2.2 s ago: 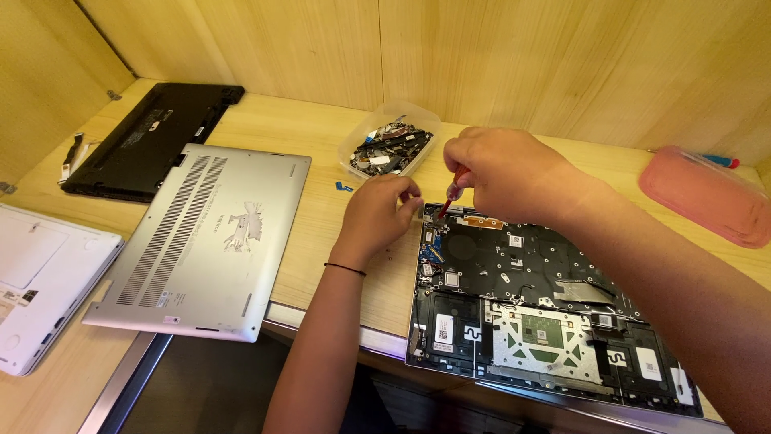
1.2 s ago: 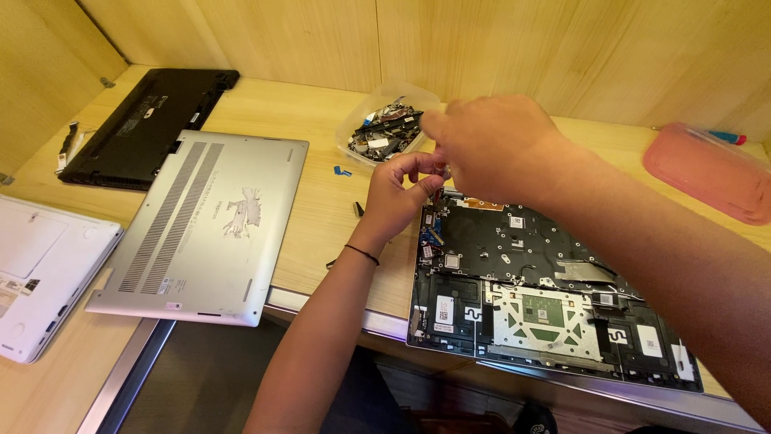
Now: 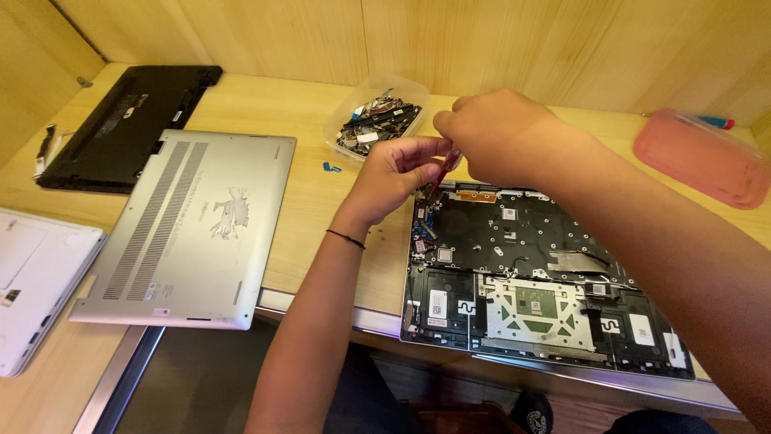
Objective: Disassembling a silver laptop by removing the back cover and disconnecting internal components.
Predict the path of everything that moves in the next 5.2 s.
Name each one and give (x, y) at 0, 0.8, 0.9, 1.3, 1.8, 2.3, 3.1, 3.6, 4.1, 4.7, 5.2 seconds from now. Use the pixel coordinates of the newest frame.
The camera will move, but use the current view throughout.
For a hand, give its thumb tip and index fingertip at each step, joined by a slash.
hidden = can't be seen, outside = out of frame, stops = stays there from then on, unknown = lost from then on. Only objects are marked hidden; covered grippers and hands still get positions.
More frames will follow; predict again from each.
red-handled screwdriver: (448, 165) (427, 179) (424, 181) (426, 178) (427, 175) (429, 165) (440, 159) (452, 139) (607, 135) (749, 232) (741, 253)
left hand: (448, 168)/(453, 149) (442, 173)/(430, 161) (435, 171)/(433, 166) (440, 174)/(427, 160) (432, 165)/(439, 163) (431, 168)/(435, 163) (406, 149)/(412, 131) (426, 187)/(427, 187) (392, 185)/(395, 194) (429, 201)/(425, 193) (398, 190)/(407, 188)
right hand: (476, 152)/(464, 140) (424, 177)/(431, 144) (432, 166)/(427, 146) (441, 155)/(441, 149) (447, 168)/(429, 152) (452, 161)/(435, 160) (446, 148)/(450, 142) (466, 122)/(461, 120) (632, 124)/(632, 118) outside (760, 280)/(758, 257)

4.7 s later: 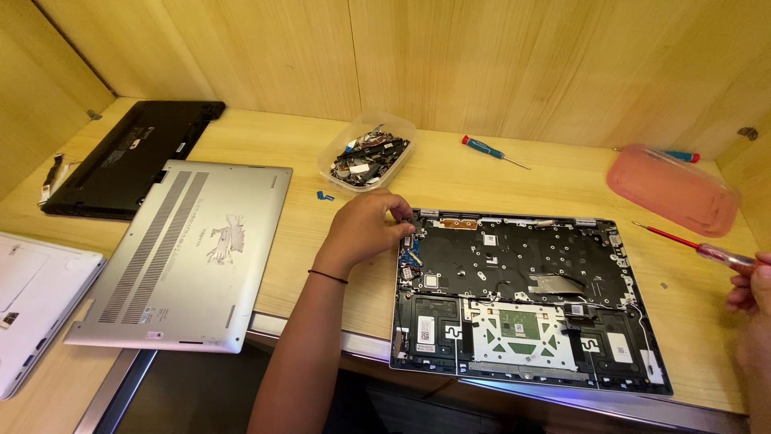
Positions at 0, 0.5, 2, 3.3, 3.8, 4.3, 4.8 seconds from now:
red-handled screwdriver: (717, 253) (711, 273) stops
small flat metal bracket: hidden hidden (392, 197) (409, 198) (417, 190) (445, 194) (470, 197)
left hand: (412, 228)/(409, 220) (384, 217)/(393, 216) (388, 197)/(384, 202) (412, 200)/(408, 193) (399, 201)/(400, 199) (384, 222)/(385, 223) (407, 229)/(414, 218)
right hand: (762, 267)/(757, 256) (732, 299)/(728, 277) (723, 293)/(714, 278) (411, 199)/(414, 197) (415, 194)/(415, 194) (462, 197)/(464, 198) (526, 229)/(521, 219)

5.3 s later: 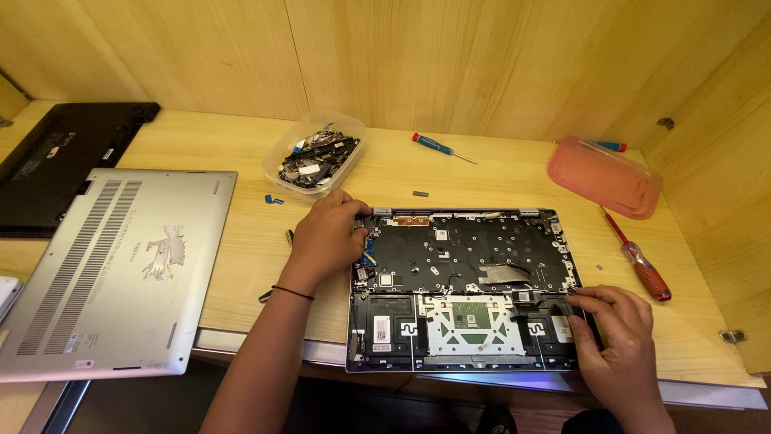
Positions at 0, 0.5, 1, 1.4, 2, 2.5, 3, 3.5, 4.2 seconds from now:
red-handled screwdriver: (635, 254) (635, 254) (635, 254) (635, 254) (635, 254) (635, 254) (635, 254) (641, 255) (589, 166)
left hand: (362, 233)/(367, 215) (360, 230)/(362, 219) (352, 218)/(363, 206) (366, 231)/(365, 219) (369, 223)/(364, 219) (367, 221)/(367, 201) (359, 217)/(366, 208) stops
right hand: (574, 316)/(570, 299) (574, 317)/(567, 304) (577, 316)/(572, 303) (578, 316)/(574, 303) (581, 317)/(576, 303) (602, 316)/(589, 307) (609, 313)/(602, 309) (642, 271)/(654, 254) (602, 150)/(625, 124)

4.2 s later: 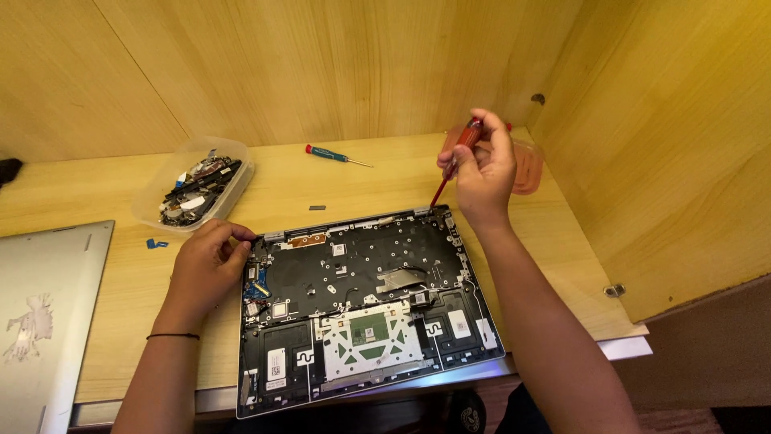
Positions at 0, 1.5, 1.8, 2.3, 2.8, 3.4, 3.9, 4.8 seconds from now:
red-handled screwdriver: (455, 158) (434, 183) (447, 168) (443, 168) (449, 167) (447, 172) (435, 171) (443, 172)
left hand: (247, 246)/(253, 238) (408, 210)/(415, 182) (446, 186)/(446, 176) (444, 191)/(437, 184) (451, 191)/(441, 173) (438, 181)/(445, 169) (445, 189)/(431, 176) (436, 194)/(445, 183)
right hand: (462, 141)/(475, 114) (429, 162)/(426, 153) (430, 161)/(432, 146) (432, 166)/(435, 140) (437, 166)/(447, 126) (452, 157)/(447, 127) (430, 177)/(431, 143) (435, 172)/(441, 146)

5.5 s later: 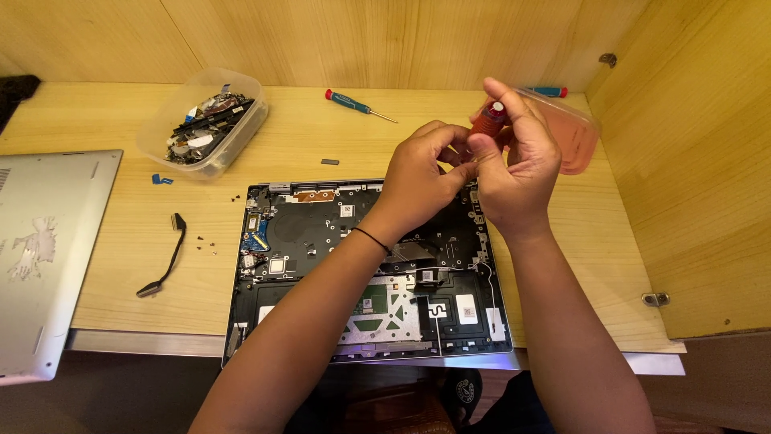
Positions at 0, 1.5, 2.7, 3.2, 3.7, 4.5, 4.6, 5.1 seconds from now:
red-handled screwdriver: (483, 133) (498, 130) (547, 127) (549, 149) (508, 158) hidden hidden hidden
left hand: (478, 165)/(476, 144) (432, 175)/(453, 156) (356, 129)/(355, 120) (218, 183)/(220, 176) (216, 201)/(218, 195) (206, 199)/(210, 191) (206, 193)/(211, 185) (199, 179)/(204, 179)
right hand: (474, 128)/(493, 84) (498, 120)/(537, 79) (578, 96)/(611, 80) (565, 100)/(577, 82) (506, 170)/(493, 134) (455, 187)/(467, 161) (458, 187)/(469, 162) (463, 183)/(468, 162)

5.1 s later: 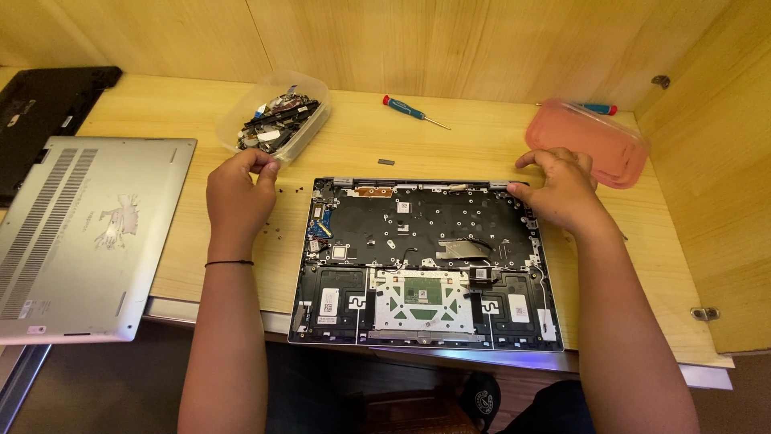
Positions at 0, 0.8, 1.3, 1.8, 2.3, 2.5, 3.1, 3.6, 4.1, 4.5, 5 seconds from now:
red-handled screwdriver: hidden (554, 163) (556, 162) (552, 165) (602, 187) stops
left hand: (272, 168)/(277, 168) (370, 227)/(368, 225) (389, 266)/(377, 261) (391, 262)/(378, 255) (395, 268)/(388, 258) (396, 261)/(392, 255) (396, 255)/(393, 251) (392, 245)/(388, 244) (313, 180)/(315, 186) (323, 184)/(326, 188) (307, 173)/(315, 176)
right hand: (514, 189)/(519, 169) (539, 162)/(540, 152) (535, 171)/(544, 151) (528, 172)/(527, 164) (497, 264)/(478, 237) (479, 266)/(480, 245) (471, 263)/(464, 241) (476, 248)/(476, 238) (485, 249)/(483, 242) (510, 198)/(506, 188) (467, 203)/(461, 187)

